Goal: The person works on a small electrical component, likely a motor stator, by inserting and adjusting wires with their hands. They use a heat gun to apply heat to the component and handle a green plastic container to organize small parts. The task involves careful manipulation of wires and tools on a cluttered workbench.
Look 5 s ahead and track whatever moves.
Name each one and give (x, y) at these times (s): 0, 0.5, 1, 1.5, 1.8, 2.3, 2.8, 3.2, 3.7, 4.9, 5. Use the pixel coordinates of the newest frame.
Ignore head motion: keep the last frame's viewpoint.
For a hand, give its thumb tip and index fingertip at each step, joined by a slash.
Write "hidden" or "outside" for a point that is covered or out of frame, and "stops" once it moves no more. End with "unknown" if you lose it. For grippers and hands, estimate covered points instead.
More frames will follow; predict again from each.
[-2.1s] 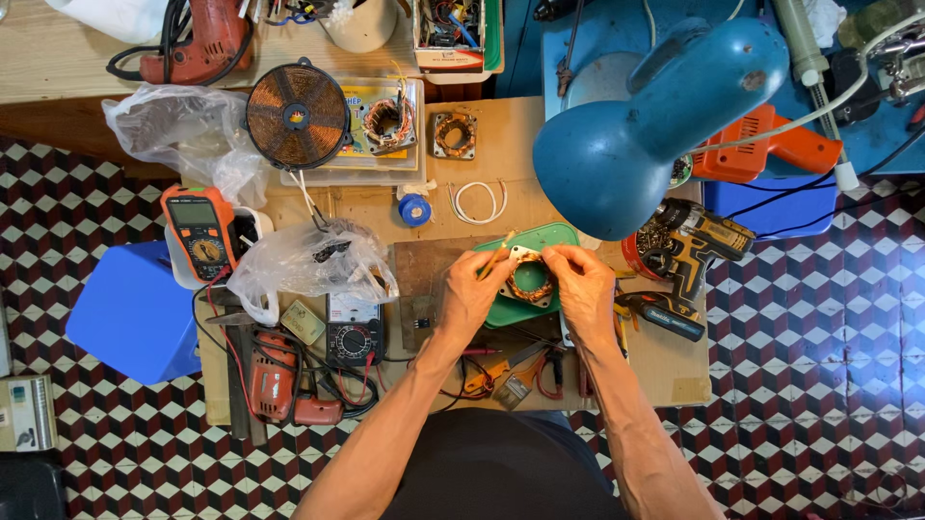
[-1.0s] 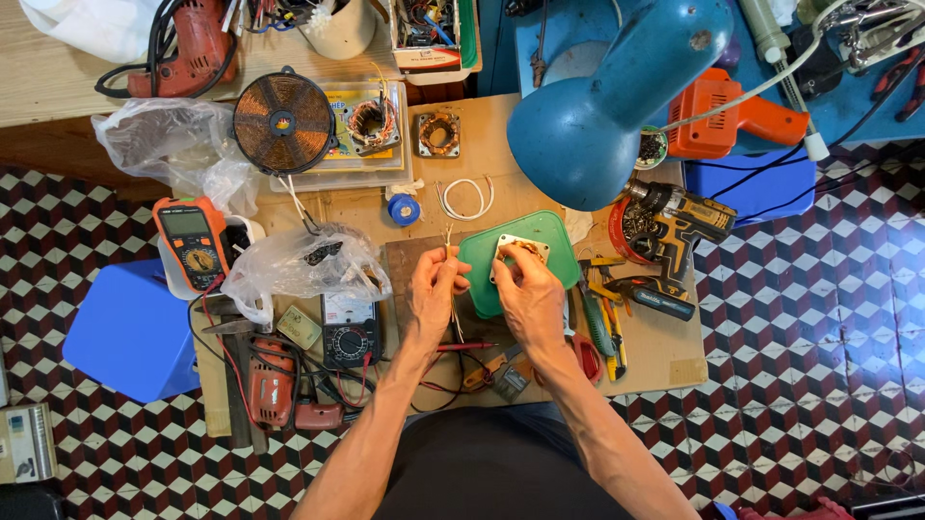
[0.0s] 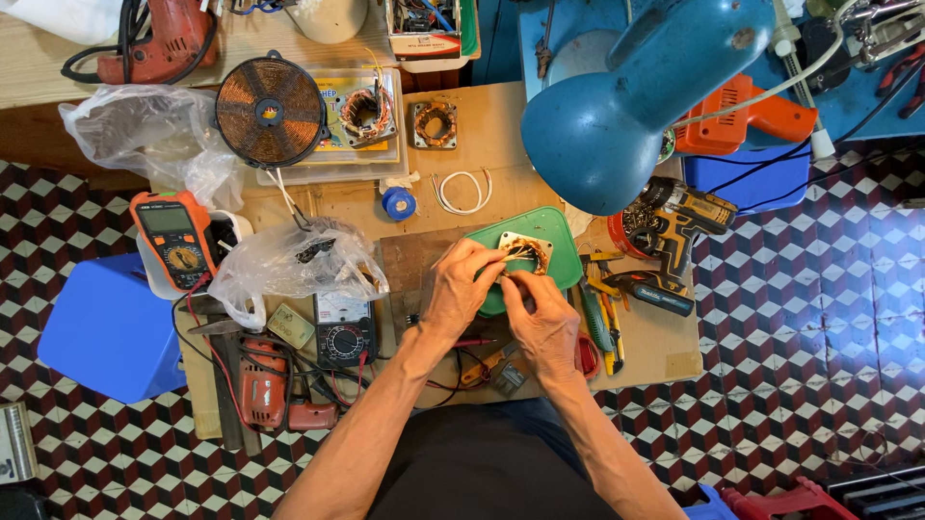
square motor stator with copper windings: (523, 260) (527, 257) (522, 254) (529, 241) stops
thin wooden-handled pick: (504, 259) (499, 277) (412, 210) (343, 82) (300, 1) (296, 8) (290, 12) (284, 29) (427, 267) (495, 236) (496, 230)
white cable tie: hidden hidden hidden hidden hidden outside outside outside (435, 202) (580, 258) (574, 257)
left hand: (502, 267)/(502, 252) (497, 286)/(498, 270) (422, 215)/(415, 209) (337, 52)/(351, 71) (334, 5)/(330, 6) outside outside (293, 5)/(296, 31) (440, 279)/(432, 253) (488, 243)/(494, 242) (486, 240)/(493, 240)
right hand: (508, 287)/(514, 279) (516, 283)/(518, 269) (520, 275)/(530, 242) (444, 220)/(469, 146) (391, 130)/(413, 83) (378, 128)/(390, 92) (385, 145)/(393, 116) (403, 162)/(407, 137) (458, 239)/(447, 236) (589, 297)/(585, 290) (584, 298)/(579, 292)

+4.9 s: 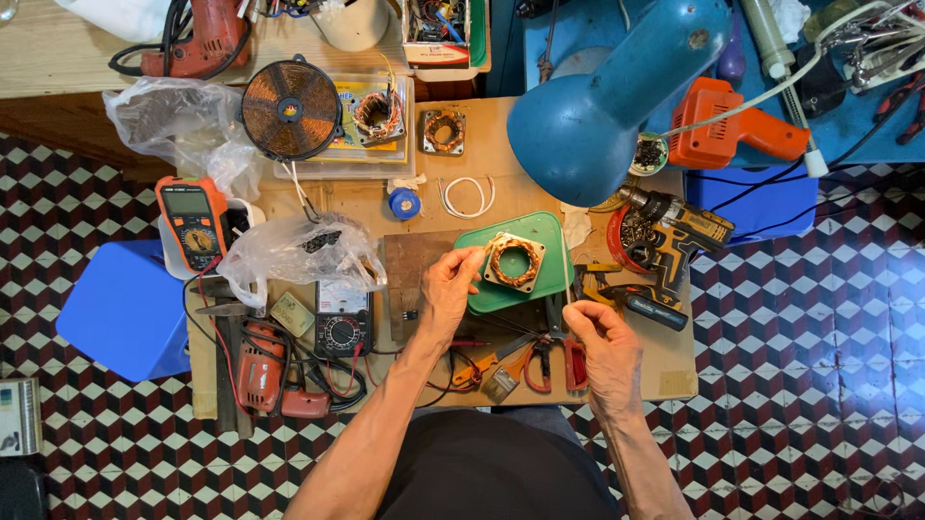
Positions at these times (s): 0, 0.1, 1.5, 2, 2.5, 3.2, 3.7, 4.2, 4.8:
thin wooden-handled pick: (486, 248) (487, 243) (477, 245) (468, 261) (465, 262) (463, 260) (465, 257) stops
white cable tie: (565, 274) (559, 273) (540, 285) (533, 283) (518, 281) stops
right hand: (572, 313)/(569, 307) (567, 314)/(564, 308) (558, 315)/(556, 316) (549, 316)/(550, 319) (540, 305)/(540, 313) (531, 295)/(529, 300) (543, 305)/(539, 308) stops

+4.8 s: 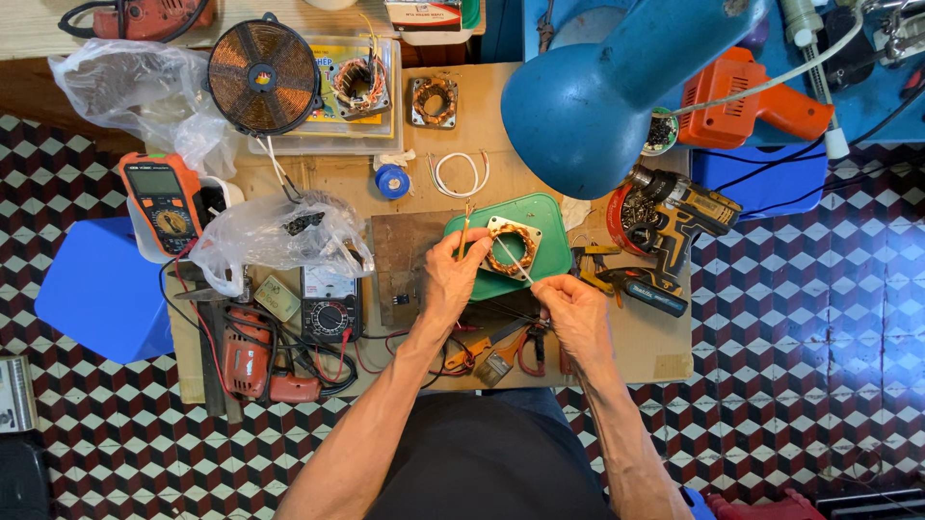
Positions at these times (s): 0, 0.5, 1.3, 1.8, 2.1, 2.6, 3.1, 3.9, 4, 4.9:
thin wooden-handled pick: (464, 235) (465, 236) (463, 235) (444, 219) (472, 230) (488, 239) stops
white cable tie: (513, 260) (515, 261) (508, 255) (479, 224) (485, 222) (479, 221) (477, 217) (474, 212) stops
left hand: (486, 242)/(485, 237) (487, 241)/(487, 236) (485, 239)/(480, 231) (467, 211)/(469, 214) (452, 237)/(465, 229) (486, 245)/(486, 238) (485, 234)/(485, 234) (488, 235)/(486, 237) (487, 235)/(485, 237) (483, 243)/(484, 233)
right hand: (536, 287)/(532, 291) (539, 288)/(532, 291) (525, 277)/(519, 279) (509, 250)/(503, 257) (513, 256)/(506, 263) (505, 255)/(497, 263) (504, 254)/(496, 262) (499, 240)/(490, 248) (496, 236)/(488, 245) (502, 243)/(494, 252)

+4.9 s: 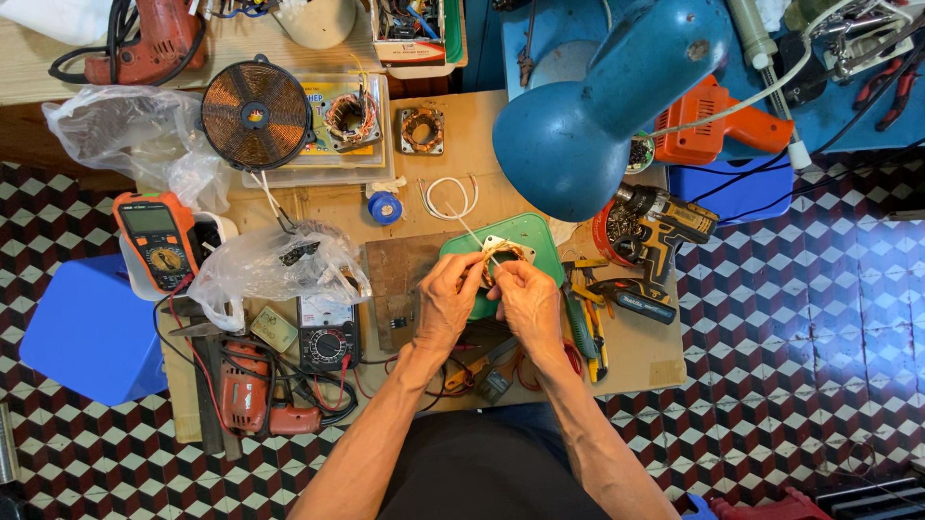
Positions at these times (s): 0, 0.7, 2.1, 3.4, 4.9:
thin wooden-handled pick: (481, 260) (478, 259) (468, 275) hidden hidden
white cable tie: (468, 231) (465, 233) (472, 238) (501, 264) (500, 264)
left hand: (479, 266)/(479, 257) (484, 258)/(483, 252) (461, 227)/(445, 221) (496, 266)/(493, 263) (492, 273)/(485, 268)
right hand: (497, 265)/(489, 275) (500, 264)/(490, 271) (495, 247)/(486, 271) (514, 266)/(501, 272) (516, 267)/(501, 265)

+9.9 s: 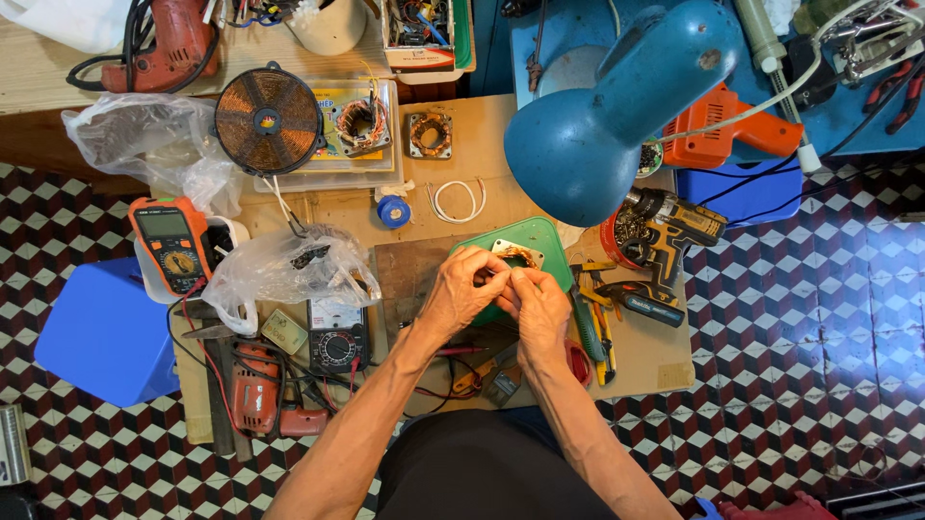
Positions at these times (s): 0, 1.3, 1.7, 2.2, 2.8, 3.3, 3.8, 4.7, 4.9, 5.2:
left hand: (504, 275)/(499, 270) (505, 277)/(503, 267) (508, 277)/(508, 266) (511, 286)/(511, 277) (498, 273)/(501, 236) (495, 267)/(495, 251) (506, 269)/(499, 240) (506, 268)/(506, 255) (508, 267)/(506, 241) (505, 271)/(510, 251)
right hand: (520, 272)/(514, 270) (532, 271)/(534, 279) (522, 274)/(526, 275) (527, 283)/(530, 292) (534, 278)/(526, 291) (526, 281)/(519, 293) stops

